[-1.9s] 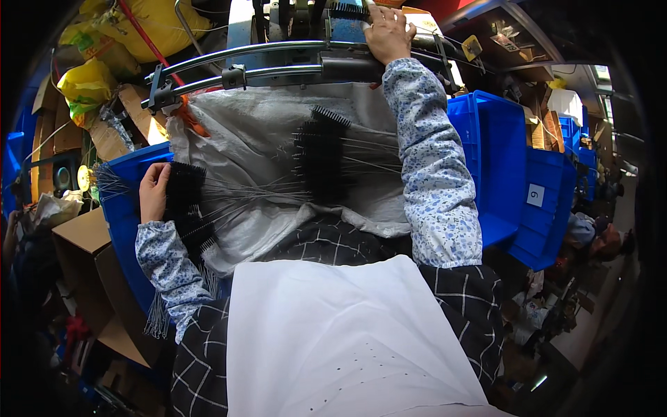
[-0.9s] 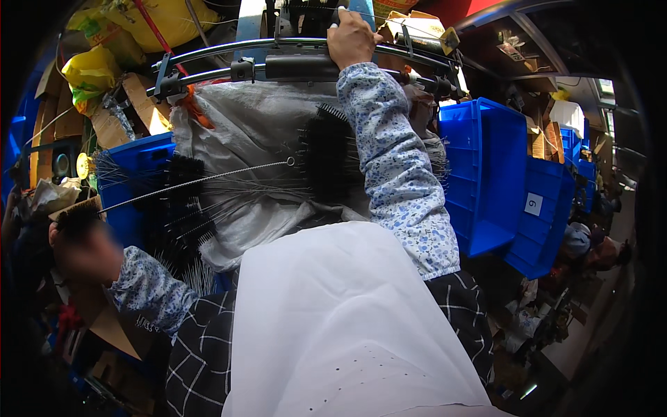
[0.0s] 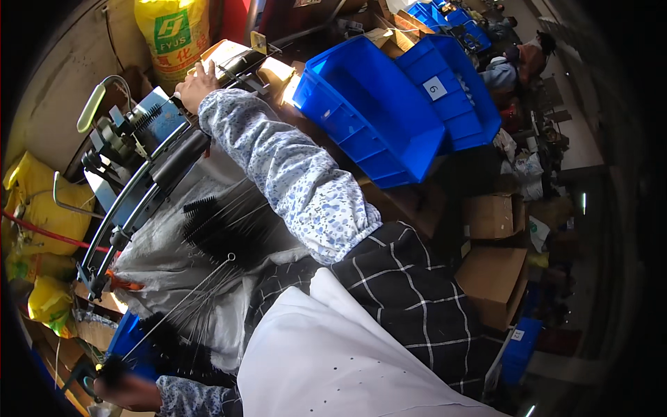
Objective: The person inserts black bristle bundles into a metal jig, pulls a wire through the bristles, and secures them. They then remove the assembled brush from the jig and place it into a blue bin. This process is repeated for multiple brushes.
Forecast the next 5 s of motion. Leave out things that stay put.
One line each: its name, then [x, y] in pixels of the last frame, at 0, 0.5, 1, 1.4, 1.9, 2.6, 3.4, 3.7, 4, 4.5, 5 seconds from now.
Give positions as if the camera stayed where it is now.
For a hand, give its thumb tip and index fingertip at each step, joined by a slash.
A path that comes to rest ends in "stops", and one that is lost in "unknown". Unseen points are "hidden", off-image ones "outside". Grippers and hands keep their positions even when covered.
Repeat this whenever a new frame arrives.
black bristle brush with wire stem: [147, 117] [198, 201] [198, 201] [198, 201] [198, 201] [198, 201] [198, 201] [198, 201] [198, 201] hidden hidden
black bristle brush with wire stem: [115, 369] [148, 283] [156, 114] [155, 115] [151, 111] [134, 128] [130, 136] [149, 107] [162, 98] [166, 145] [180, 209]
black bristle brush with wire stem: hidden hidden hidden [154, 324] [138, 345] [130, 395] [131, 386] [126, 380] [120, 340] [154, 211] [157, 111]
sliding jig carriage with black grip: [179, 158] [178, 158] [178, 158] [178, 158] [178, 158] [160, 178] [150, 189] [176, 157] [173, 162] stops
left hand: [106, 374]/[96, 378] [134, 300]/[123, 292] [156, 364]/[158, 354] [136, 341]/[136, 327] [119, 368]/[117, 359] outside/[112, 410] [123, 403]/[110, 396] [119, 402]/[107, 395] [103, 365]/[96, 357] [124, 294]/[123, 281] [131, 319]/[133, 315]
right hand: [180, 93]/[182, 92] [192, 270]/[180, 262] [163, 114]/[158, 106] [164, 115]/[158, 109] [164, 104]/[150, 103] [159, 126]/[155, 106] [151, 133]/[145, 117] [174, 100]/[171, 89] [190, 80]/[190, 76] [160, 214]/[151, 206] [163, 114]/[159, 107]

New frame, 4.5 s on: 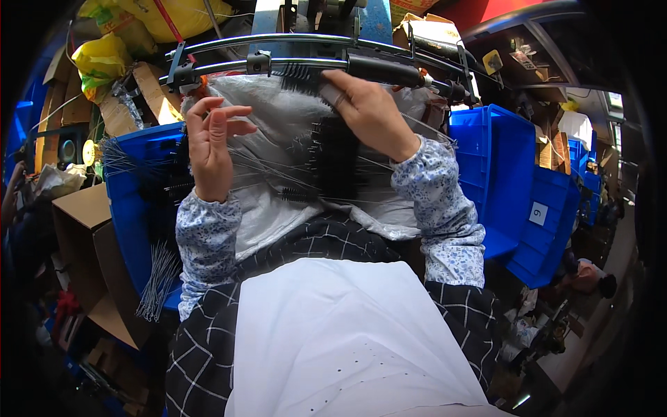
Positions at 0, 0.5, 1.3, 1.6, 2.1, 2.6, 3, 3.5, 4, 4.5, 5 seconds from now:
black bristle brush with wire stem: [371, 49] [342, 105] [342, 105] [342, 105] [342, 105] [342, 105] [342, 105] hidden hidden hidden hidden
black bristle brush with wire stem: [305, 80] [373, 17] [370, 11] [349, 7] outside [372, 7] [399, 16] [340, 106] stops
black bristle brush with wire stem: hidden [197, 144] [100, 179] [85, 203] [86, 201] [91, 196] [156, 130] [332, 43] [375, 17] [369, 11] [352, 8]
black bristle brush with wire stem: hidden hidden hidden hidden hidden hidden hidden hidden [206, 140] [102, 178] [89, 194]
sliding jig carriage with black grip: [378, 69] [378, 69] [369, 68] [345, 65] [306, 60] [372, 68] [379, 70] [379, 70] [379, 70] [370, 67] [347, 65]
left hand: [218, 112]/[227, 102] [177, 138]/[181, 137] [68, 193]/[69, 182] [77, 204]/[63, 201] [68, 204]/[61, 194] [84, 196]/[70, 190] [123, 140]/[120, 124] [202, 107]/[210, 101] [186, 128]/[188, 127] [75, 187]/[71, 180] [75, 193]/[61, 191]
right hand: [332, 91]/[327, 76] [388, 27]/[387, 18] [397, 35]/[406, 21] [377, 30]/[388, 15] [344, 23]/[352, 8] [399, 33]/[408, 19] [444, 38]/[443, 33] [355, 55]/[351, 46] [391, 28]/[389, 17] [397, 33]/[406, 16] [380, 31]/[388, 15]

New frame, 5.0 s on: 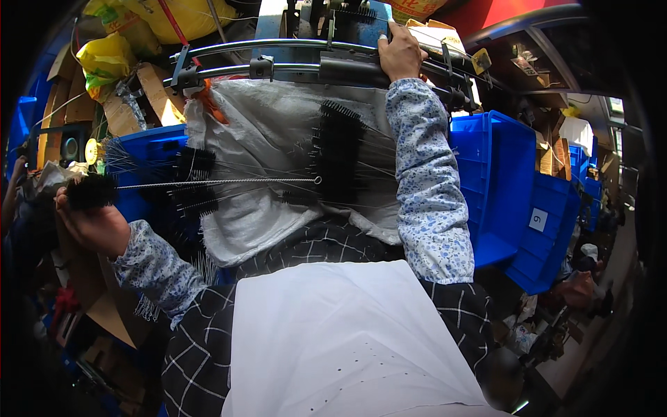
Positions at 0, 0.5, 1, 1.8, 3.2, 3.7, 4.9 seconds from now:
black bristle brush with wire stem: [355, 14] [330, 7] [367, 13] hidden [342, 112] stops
black bristle brush with wire stem: [92, 192] [97, 189] [103, 184] [298, 105] [373, 16] [347, 8] [393, 19]
black bristle brush with wire stem: hidden hidden hidden hidden [123, 191] [154, 193] [46, 268]
black bristle brush with wire stem: hidden hidden hidden hidden [127, 205] [158, 288] hidden
sliding jig carriage with black grip: [350, 71] [312, 68] [363, 72] [376, 75] [369, 75] [335, 69] [381, 75]
left hand: [78, 190]/[64, 187] [76, 195]/[69, 183] [81, 195]/[76, 182] [258, 105]/[265, 98] [87, 188]/[98, 179] [115, 187]/[122, 178] [32, 268]/[33, 264]
right hand: [382, 38]/[391, 22] [351, 27]/[358, 20] [392, 38]/[400, 23] [319, 123]/[316, 109] [399, 40]/[409, 25] [370, 32]/[380, 17] [434, 38]/[434, 33]

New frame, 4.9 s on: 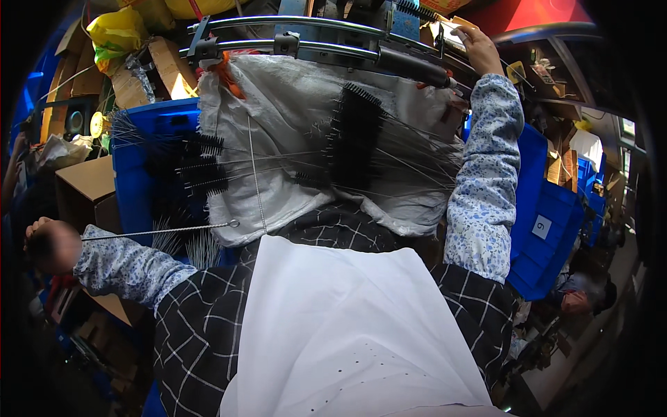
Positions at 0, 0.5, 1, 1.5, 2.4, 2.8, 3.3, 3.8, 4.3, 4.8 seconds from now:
black bristle brush with wire stem: [417, 10] [362, 95] [362, 95] [362, 95] [362, 95] [362, 95] [362, 95] [362, 95] [362, 95] hidden
black bristle brush with wire stem: [44, 246] [286, 109] [408, 16] [406, 12] [400, 6] outside outside [402, 4] [405, 46] [363, 95]
black bristle brush with wire stem: hidden hidden [213, 270] [94, 190] [78, 205] [87, 216] [102, 196] [129, 163] [227, 107] [408, 20]
sliding jig carriage with black grip: [409, 66] [409, 66] [409, 66] [409, 66] [398, 63] [370, 56] [334, 48] [400, 62] stops
left hand: [29, 246]/[31, 242] [217, 95]/[228, 74] [234, 211]/[237, 202] [108, 183]/[98, 166] [69, 204]/[56, 217] [63, 226]/[61, 210] [87, 195]/[74, 184] [104, 165]/[96, 155] [183, 96]/[189, 87] [177, 143]/[175, 137]
right hand: [458, 33]/[458, 29] [338, 124]/[316, 116] [423, 28]/[422, 19] [423, 26]/[421, 14] [427, 34]/[438, 20] [405, 24]/[415, 11] [378, 12]/outside [429, 28]/[436, 17] [464, 74]/[460, 60] [418, 33]/[419, 23]

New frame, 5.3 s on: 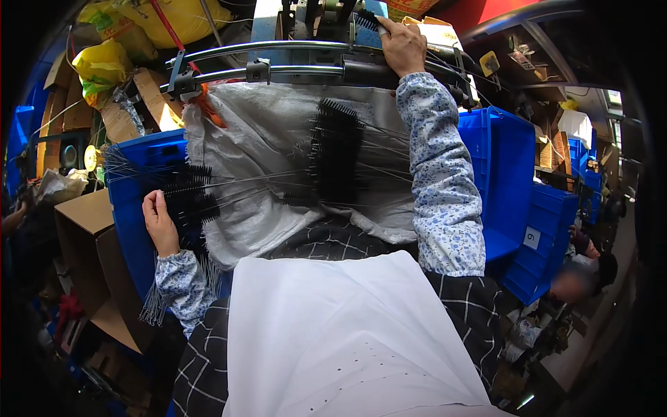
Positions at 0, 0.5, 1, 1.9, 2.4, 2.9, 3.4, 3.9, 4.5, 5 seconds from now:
black bristle brush with wire stem: [369, 20] [368, 16] [349, 13] [342, 11] [388, 17] [340, 109] stops
black bristle brush with wire stem: [184, 191] [100, 216] [120, 204] [128, 204] [168, 142] [292, 135] [376, 24] [374, 21] [373, 15] [359, 13]
black bristle brush with wire stem: hidden hidden hidden hidden hidden hidden [191, 193] [166, 191] [140, 200] [132, 200]
sliding jig carriage with black grip: [369, 72] [370, 72] [346, 70] [337, 72] [374, 74] [374, 74] [374, 74] [374, 74] [374, 74] [357, 71]
left hand: [156, 194]/[161, 192] [99, 212]/[75, 217] [103, 207]/[93, 198] [98, 212]/[100, 191] [122, 150]/[127, 135] [243, 137]/[255, 128] [170, 194]/[175, 195] [132, 198]/[139, 195] [119, 208]/[101, 206] [118, 202]/[101, 200]
right hand: [383, 29]/[378, 17] [397, 36]/[409, 20] [378, 34]/[386, 20] [370, 33]/[379, 18] [427, 32]/[429, 31] [319, 134]/[317, 123] [388, 32]/[389, 24] [387, 30]/[386, 21] [391, 28]/[389, 11] [386, 35]/[394, 21]

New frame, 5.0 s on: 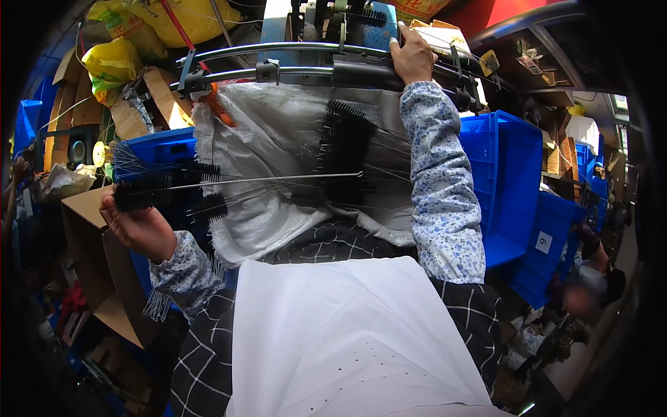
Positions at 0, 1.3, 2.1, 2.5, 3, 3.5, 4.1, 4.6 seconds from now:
black bristle brush with wire stem: [367, 17] [380, 23] [424, 54] [347, 115] stops
black bristle brush with wire stem: [142, 194] [137, 194] [95, 276] [157, 194] [306, 181] [402, 46] [375, 26] [378, 22]
black bristle brush with wire stem: hidden hidden hidden hidden hidden [208, 207] [206, 204] [172, 205]
sliding jig carriage with black grip: [364, 73] [375, 76] stops
left hand: [127, 196]/[110, 193] [102, 209]/[108, 203] [100, 272]/[98, 272] [134, 198]/[121, 188] [297, 175]/[282, 149] [173, 197]/[175, 190] [185, 204]/[189, 212] [132, 211]/[138, 204]
right hand: [393, 39]/[401, 25] [409, 44]/[413, 30] [469, 73]/[465, 68] [400, 160]/[392, 144] [329, 183]/[320, 185] [413, 63]/[409, 50] [391, 35]/[386, 22] [403, 39]/[408, 22]

